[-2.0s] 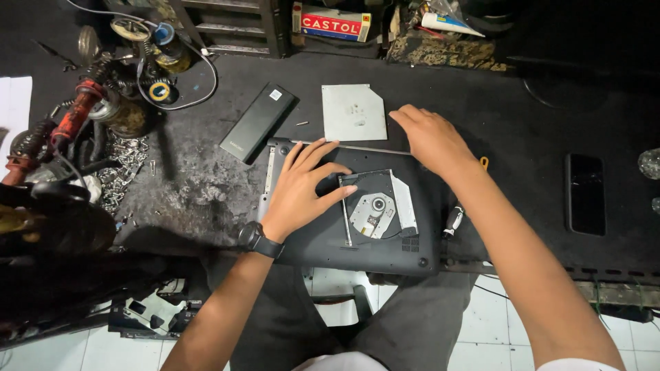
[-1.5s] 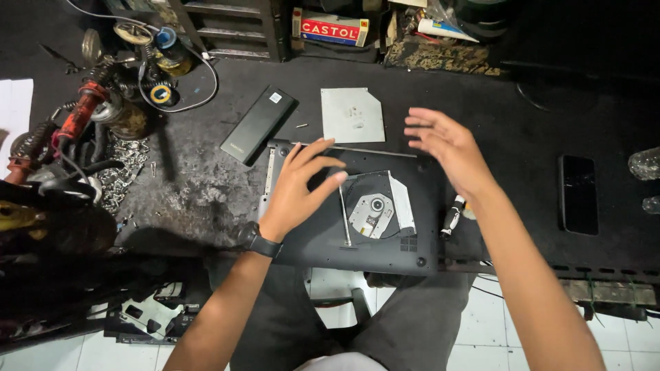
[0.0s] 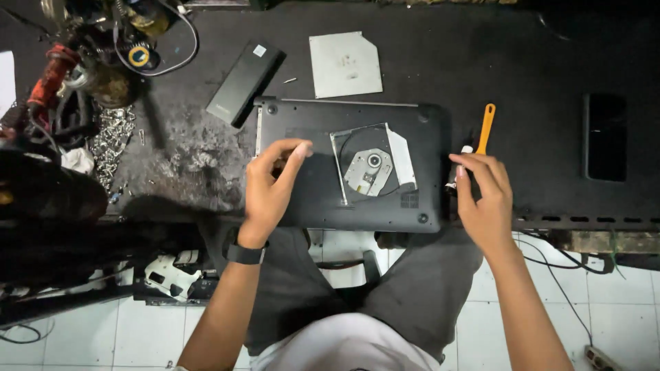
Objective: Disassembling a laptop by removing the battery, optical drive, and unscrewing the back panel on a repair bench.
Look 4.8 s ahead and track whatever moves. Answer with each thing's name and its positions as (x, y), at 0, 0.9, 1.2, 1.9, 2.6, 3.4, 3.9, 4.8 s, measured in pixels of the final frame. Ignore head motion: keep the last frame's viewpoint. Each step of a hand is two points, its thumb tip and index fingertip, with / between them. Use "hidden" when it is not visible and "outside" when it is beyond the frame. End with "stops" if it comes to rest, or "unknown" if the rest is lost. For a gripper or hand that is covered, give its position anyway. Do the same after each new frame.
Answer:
left hand: (305, 150)/(312, 146) (310, 155)/(314, 151) (359, 109)/(358, 107) (382, 88)/(375, 84) (391, 83)/(377, 74) (396, 89)/(399, 69) (397, 88)/(400, 68) (403, 84)/(408, 70)
right hand: (459, 169)/(449, 158) (447, 177)/(441, 171) stops

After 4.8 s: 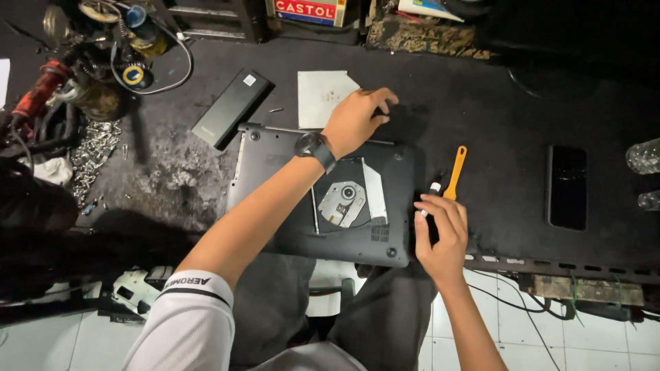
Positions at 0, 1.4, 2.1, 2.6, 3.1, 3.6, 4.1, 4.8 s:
open optical drive body: (349, 196) (349, 196) (349, 196) (349, 196) (346, 192) (344, 190) (341, 183) (327, 200)
silver metal drive cover: (327, 99) (327, 99) (327, 99) (327, 99) (326, 98) (326, 94) (327, 78) (367, 229)
left hand: (385, 114)/(391, 101) (330, 169)/(323, 147) (329, 173)/(319, 156) (337, 191)/(314, 156) (335, 190)/(314, 157) (332, 193)/(311, 157) (328, 186)/(310, 155) (301, 200)/(298, 212)
right hand: (420, 210)/(415, 204) (447, 193)/(439, 194) (347, 104)/(346, 84) (366, 88)/(368, 85) (336, 114)/(353, 82) (329, 118)/(354, 77) (352, 80)/(368, 62) (403, 231)/(418, 217)

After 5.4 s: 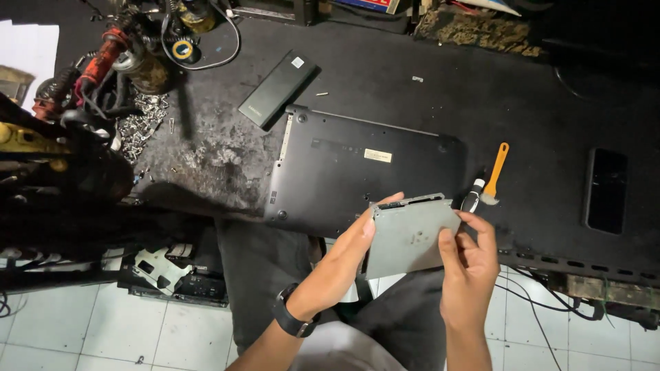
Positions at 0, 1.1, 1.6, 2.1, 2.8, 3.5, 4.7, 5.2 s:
open optical drive body: (404, 225) (408, 243) (401, 237) (385, 211) (402, 200) (395, 242) (363, 247) (370, 251)
silver metal drive cover: (412, 239) (412, 255) (406, 252) (425, 225) (415, 209) (400, 252) (372, 255) (378, 259)
left hand: (372, 219)/(401, 196) (373, 244)/(409, 216) (381, 249)/(401, 210) (356, 176)/(388, 159) (369, 172)/(399, 149) (371, 242)/(387, 219) (355, 252)/(355, 241) (361, 241)/(366, 236)
right hand: (446, 231)/(456, 218) (450, 241)/(460, 224) (444, 238)/(456, 226) (459, 222)/(468, 200) (450, 204)/(460, 185) (445, 247)/(454, 229) (431, 262)/(416, 249) (424, 262)/(421, 246)

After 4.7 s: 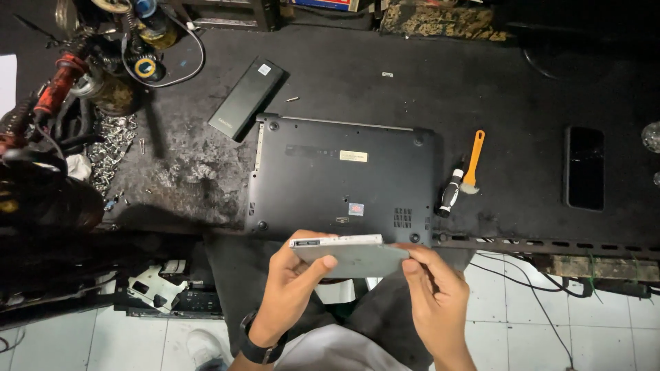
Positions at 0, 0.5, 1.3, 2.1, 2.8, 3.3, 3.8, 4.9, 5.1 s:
silver metal drive cover: (351, 260) (358, 262) (372, 237) (340, 187) (349, 185) stops
black and white screwdriver: (452, 190) (452, 190) (452, 190) (457, 193) (469, 100) (448, 96) (405, 153) (402, 158) (401, 157)
left hand: (332, 259)/(333, 247) (335, 248)/(342, 242) (330, 246)/(334, 259) (324, 166)/(314, 165) (344, 161)/(330, 150) (346, 162)/(332, 152) (354, 176)/(357, 154) (354, 174)/(356, 166) (354, 172)/(357, 167)
right hand: (408, 262)/(394, 249) (405, 261)/(402, 244) (406, 252)/(405, 276) (456, 209)/(447, 197) (475, 107)/(509, 82) (456, 103)/(476, 80) (424, 157)/(443, 137) (404, 160)/(439, 139) (403, 160)/(438, 139)

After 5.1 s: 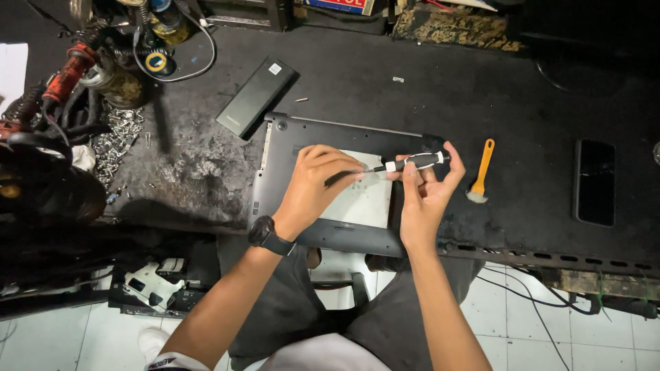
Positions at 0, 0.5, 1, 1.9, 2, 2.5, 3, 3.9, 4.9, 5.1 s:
black and white screwdriver: (411, 162) (411, 165) (410, 165) (390, 181) (383, 185) (409, 172) (395, 175) (387, 179) (399, 168) (424, 151)
left hand: (360, 176)/(364, 171) (359, 176)/(363, 172) (358, 175)/(362, 172) (358, 176)/(358, 173) (357, 177)/(356, 172) (357, 179)/(354, 176) (357, 179)/(353, 179) (357, 180)/(353, 180) (357, 177)/(356, 172) (361, 179)/(360, 164)
right hand: (412, 165)/(448, 145) (411, 168)/(451, 148) (409, 170)/(451, 149) (381, 183)/(423, 170) (375, 187)/(410, 176) (402, 173)/(450, 155) (387, 176)/(426, 158) (373, 180)/(408, 166) (385, 171)/(434, 150) (408, 153)/(460, 132)

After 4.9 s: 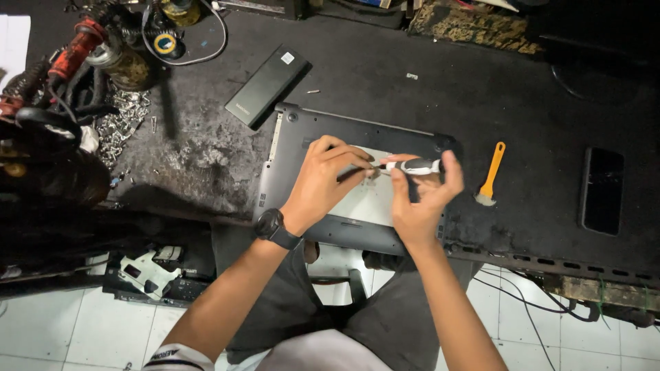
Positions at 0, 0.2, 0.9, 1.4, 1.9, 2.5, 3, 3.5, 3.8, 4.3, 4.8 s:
black and white screwdriver: (412, 167) (439, 151) (426, 149) (421, 147) stops
left hand: (368, 173)/(368, 169) (372, 176)/(372, 161) (379, 190)/(377, 156) (379, 189)/(378, 155) (380, 189)/(378, 154) (380, 190)/(378, 155) stops
right hand: (398, 169)/(451, 150) (421, 151)/(478, 133) (411, 153)/(454, 130) (406, 153)/(447, 129) (408, 156)/(450, 126) (406, 156)/(443, 131) (400, 157)/(442, 134) (404, 159)/(447, 137) (409, 159)/(440, 138) (398, 157)/(442, 134) (403, 158)/(442, 135)

